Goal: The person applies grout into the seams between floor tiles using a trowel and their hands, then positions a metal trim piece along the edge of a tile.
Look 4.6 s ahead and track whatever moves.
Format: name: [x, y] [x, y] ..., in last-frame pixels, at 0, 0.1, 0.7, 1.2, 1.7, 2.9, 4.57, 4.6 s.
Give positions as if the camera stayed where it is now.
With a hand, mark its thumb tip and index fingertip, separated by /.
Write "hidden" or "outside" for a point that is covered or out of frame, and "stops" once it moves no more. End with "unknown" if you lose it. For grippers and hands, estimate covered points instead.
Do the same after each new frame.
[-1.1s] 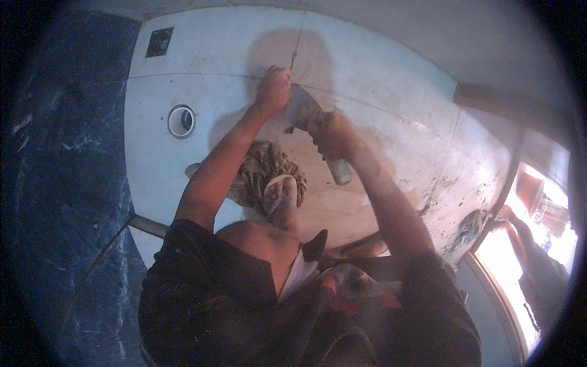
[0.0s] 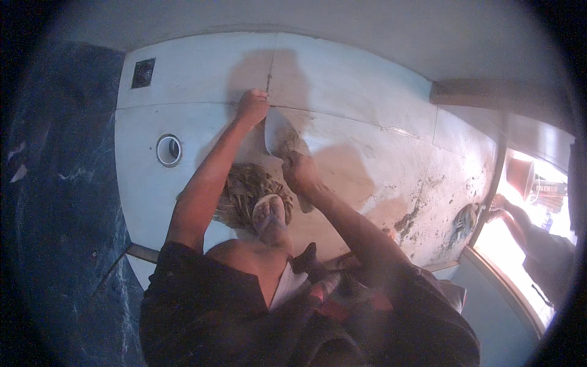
pointed steel trowel with wooden handle: [292, 151] [292, 151] [296, 145] [302, 109] [290, 146] [285, 144] [308, 168] [308, 168]
large white rectangular floor tile: [358, 81] [358, 81] [358, 81] [358, 81] [358, 81] [358, 81] [397, 98] [397, 95]
left hand: [265, 101]/[266, 97] [265, 102]/[265, 96] [265, 99]/[268, 101] [268, 99]/[268, 102] [266, 95]/[269, 100] [272, 94]/[268, 100] [262, 72]/[259, 82] [261, 72]/[257, 82]
right hand: [286, 161]/[286, 157] [287, 162]/[286, 157] [293, 152]/[298, 151] [301, 120]/[303, 117] [282, 152]/[288, 152] [283, 151]/[283, 146] [400, 125]/[398, 126] [400, 124]/[397, 125]

